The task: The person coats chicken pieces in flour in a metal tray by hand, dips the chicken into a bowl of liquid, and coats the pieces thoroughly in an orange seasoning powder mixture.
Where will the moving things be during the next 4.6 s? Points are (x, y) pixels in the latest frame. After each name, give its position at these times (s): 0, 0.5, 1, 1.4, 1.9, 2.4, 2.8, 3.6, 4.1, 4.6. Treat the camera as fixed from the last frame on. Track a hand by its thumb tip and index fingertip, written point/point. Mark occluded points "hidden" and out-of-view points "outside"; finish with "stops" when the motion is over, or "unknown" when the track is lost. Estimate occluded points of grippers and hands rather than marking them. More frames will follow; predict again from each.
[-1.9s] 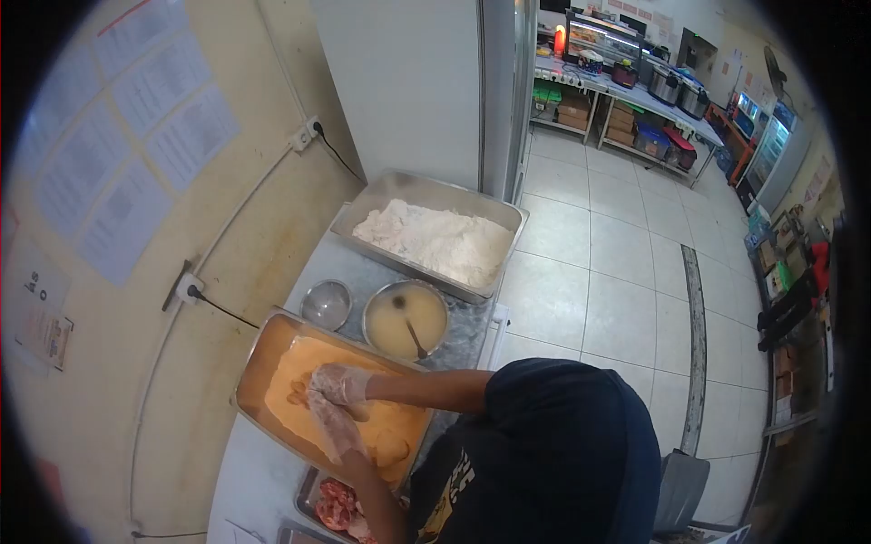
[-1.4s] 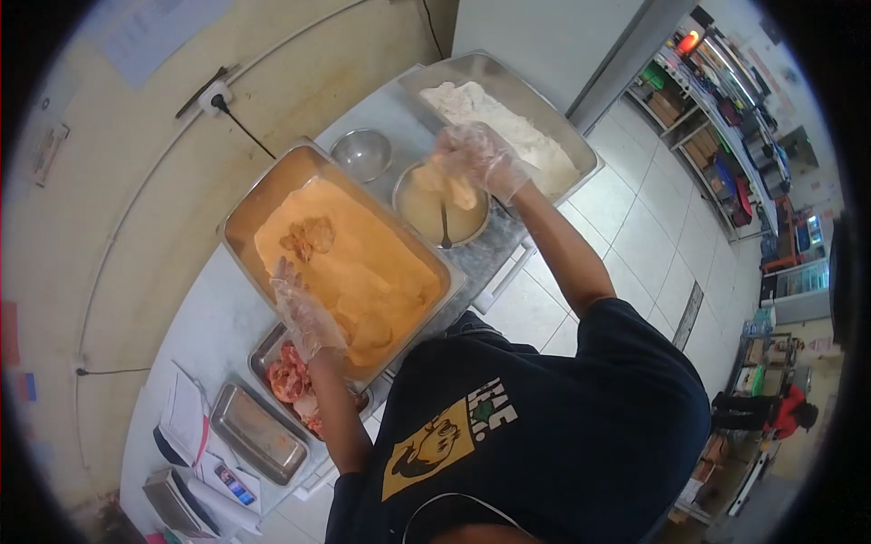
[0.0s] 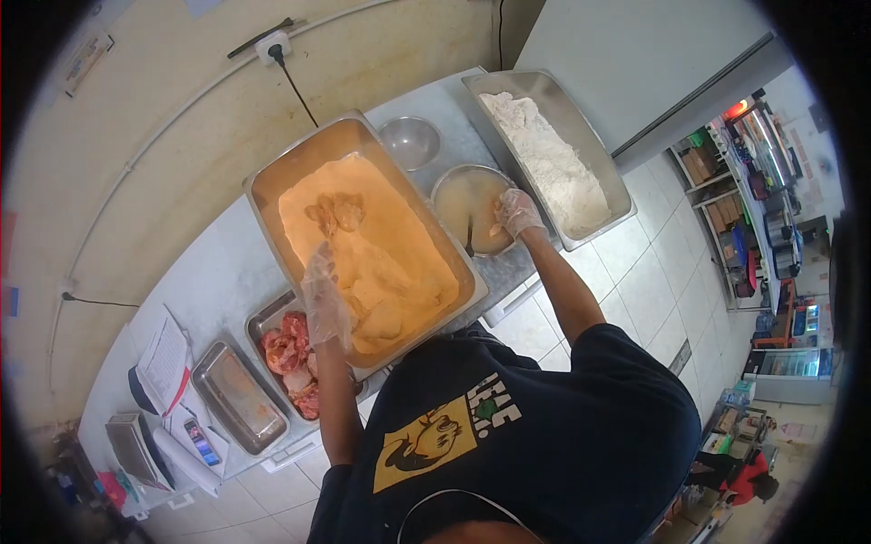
floured chicken piece: (498, 214) (491, 218) (498, 202) (498, 204) (489, 202) (504, 196) (389, 203) (370, 231) stops
floured chicken piece: hidden hidden hidden hidden hidden (371, 291) (359, 275) (368, 260) (380, 266) hidden
left hand: (316, 264)/(324, 247) (350, 296)/(343, 292) (350, 301)/(344, 296) (369, 291)/(362, 286) (390, 261)/(383, 259) (367, 298)/(363, 294) (340, 275)/(341, 263) (356, 260)/(362, 249) (372, 293)/(366, 277) (376, 301)/(372, 298)
right hand: (496, 205)/(502, 207) (509, 193)/(513, 192) (525, 190)/(524, 188) (525, 187)/(527, 187) (516, 187)/(515, 187) (512, 180)/(513, 179) (396, 186)/(395, 177) (381, 257)/(369, 244) (390, 246)/(392, 241) (406, 245)/(404, 245)

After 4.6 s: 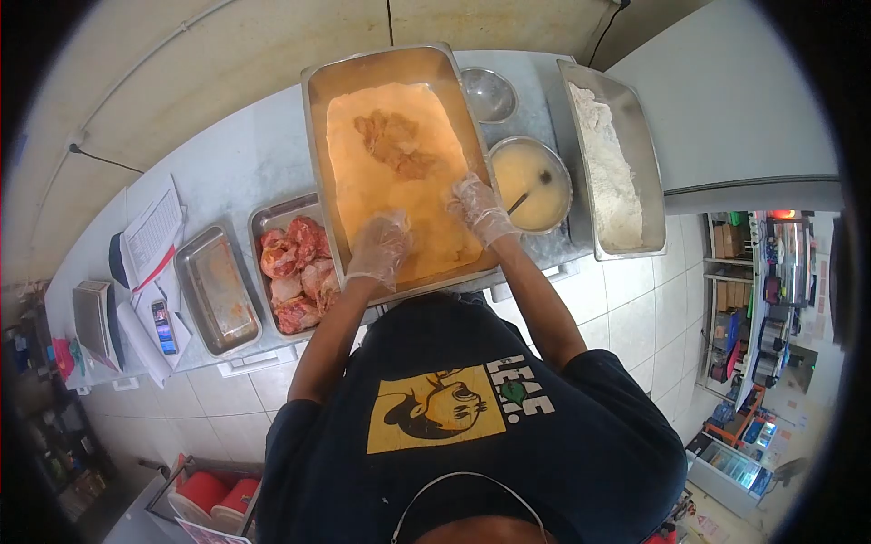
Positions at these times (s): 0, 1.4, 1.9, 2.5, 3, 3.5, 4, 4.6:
floured chicken piece: hidden (383, 239) (419, 214) (429, 210) (536, 183) (546, 189) (535, 184) (534, 195)
left hand: (401, 234)/(396, 230) (395, 259)/(384, 256) (406, 220)/(403, 211) (430, 206)/(425, 196) (389, 188)/(382, 183) (381, 189)/(378, 186) (372, 188)/(369, 187) (393, 210)/(388, 204)
right hand: (451, 190)/(449, 189) (459, 189)/(457, 185) (429, 217)/(424, 208) (425, 218)/(422, 214) (552, 175)/(551, 167) (558, 185)/(559, 181) (540, 180)/(544, 180) (546, 189)/(548, 183)

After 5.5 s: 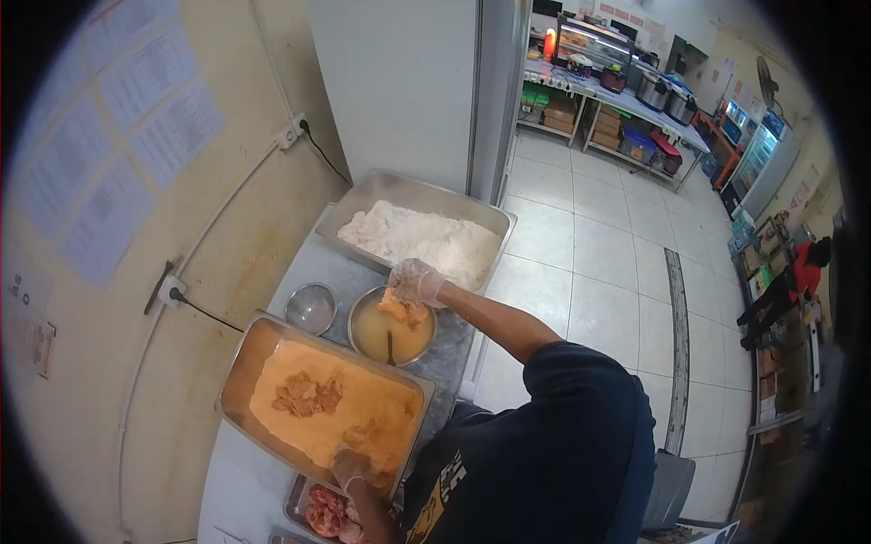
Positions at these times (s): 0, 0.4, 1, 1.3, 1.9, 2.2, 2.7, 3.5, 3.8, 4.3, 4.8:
floured chicken piece: (401, 307) (399, 310) (399, 306) (364, 314) (314, 431) stops
floured chicken piece: hidden (361, 453) (367, 445) (357, 446) (336, 438) (333, 415) (357, 390) (356, 409) (354, 424) hidden hidden
left hand: (360, 457)/(353, 457) (356, 450)/(348, 446) (360, 458)/(355, 457) (352, 449)/(348, 450) (327, 450)/(325, 447) (329, 434)/(330, 432) (394, 408)/(371, 392) (347, 425)/(341, 425) (340, 432)/(348, 426) (341, 429)/(342, 424) (334, 419)/(316, 413)
right hand: (397, 295)/(395, 290) (396, 294)/(393, 292) (396, 284)/(392, 285) (355, 303)/(351, 300) (333, 422)/(323, 416) (344, 404)/(339, 397) (349, 383)/(347, 369) (374, 400)/(353, 390) (365, 419)/(341, 413) (359, 409)/(350, 405) (333, 418)/(324, 413)

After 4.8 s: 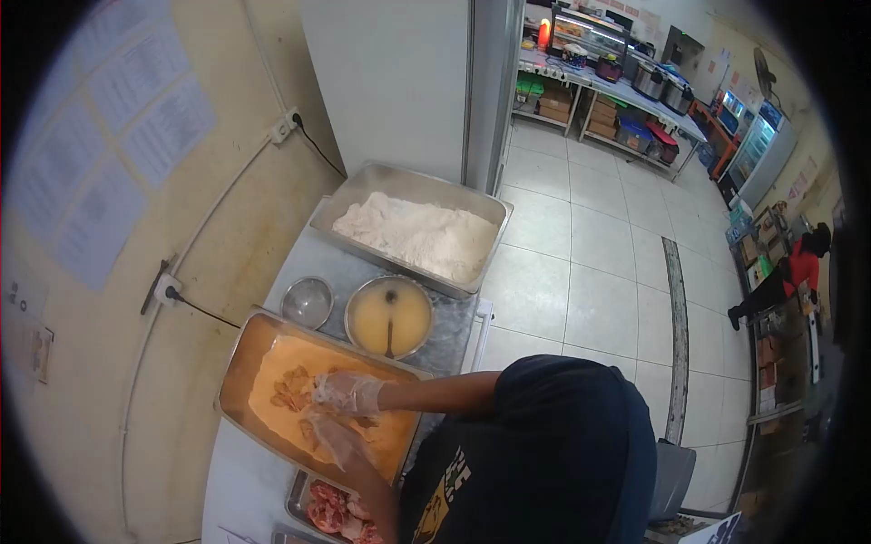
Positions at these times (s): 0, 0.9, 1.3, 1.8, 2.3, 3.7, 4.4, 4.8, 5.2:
floured chicken piece: hidden (381, 316) (396, 320) (392, 320) (402, 316) (394, 311) (312, 375) (317, 406) (309, 407)
floured chicken piece: hidden hidden hidden hidden hidden hidden (366, 428) (344, 430) (344, 412)
left hand: (332, 414)/(315, 409) (370, 424)/(344, 421) (370, 425)/(346, 421) (387, 426)/(358, 421) (398, 418)/(375, 405) (389, 429)/(380, 419) (368, 430)/(352, 425) (353, 436)/(332, 427) (345, 424)/(332, 415)
right hand: (331, 414)/(322, 409) (383, 293)/(379, 287) (400, 310)/(399, 303) (393, 311)/(396, 309) (397, 289)/(393, 288) (387, 288)/(383, 285) (322, 341)/(314, 334) (329, 388)/(318, 378) (361, 412)/(342, 400)

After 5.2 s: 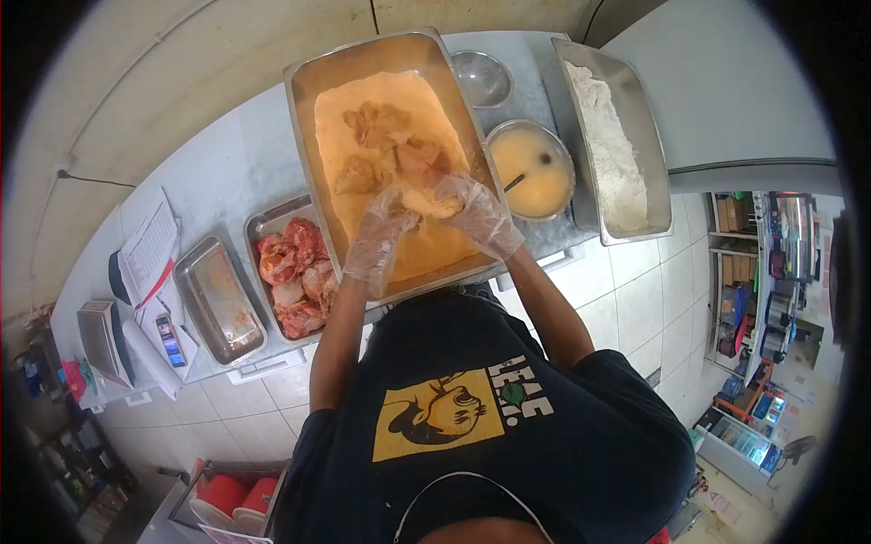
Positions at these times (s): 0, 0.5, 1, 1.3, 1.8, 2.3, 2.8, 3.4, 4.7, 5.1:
floured chicken piece: (427, 203) (428, 201) (426, 196) (427, 202) (422, 210) (417, 217) (413, 224) (407, 221) (425, 192) (481, 183)
left hand: (419, 214)/(412, 191) (416, 203)/(416, 186) (428, 208)/(416, 190) (422, 209)/(415, 194) (419, 250)/(393, 222) (394, 252)/(376, 242) (400, 238)/(388, 220) (396, 227)/(396, 205) (446, 224)/(431, 175) (441, 237)/(414, 159)
right hand: (441, 220)/(439, 191) (439, 214)/(434, 181) (451, 220)/(450, 191) (459, 206)/(458, 195) (464, 221)/(466, 217) (473, 231)/(475, 231) (464, 229)/(464, 218) (464, 229)/(463, 220) (430, 205)/(424, 192) (500, 185)/(498, 158)

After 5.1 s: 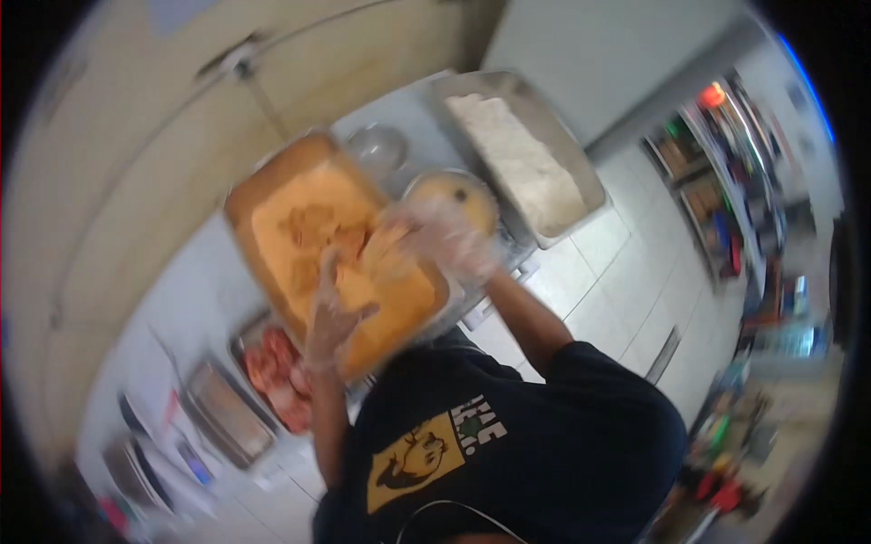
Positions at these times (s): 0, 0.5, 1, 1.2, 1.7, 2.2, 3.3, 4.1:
floured chicken piece: (386, 249) (464, 212) (466, 230) (466, 228) (461, 230) (464, 211) (464, 203) (331, 294)
left hand: (377, 306)/(332, 249) (390, 319)/(369, 291) (385, 308)/(381, 306) (388, 308)/(386, 305) (376, 308)/(370, 304) (373, 313)/(341, 293) (402, 314)/(393, 305) (366, 345)/(357, 349)
right hand: (404, 244)/(392, 221) (477, 205)/(469, 192) (471, 224)/(468, 216) (465, 230)/(465, 222) (474, 228)/(470, 215) (479, 198)/(477, 184) (470, 188)/(473, 176) (357, 264)/(351, 245)

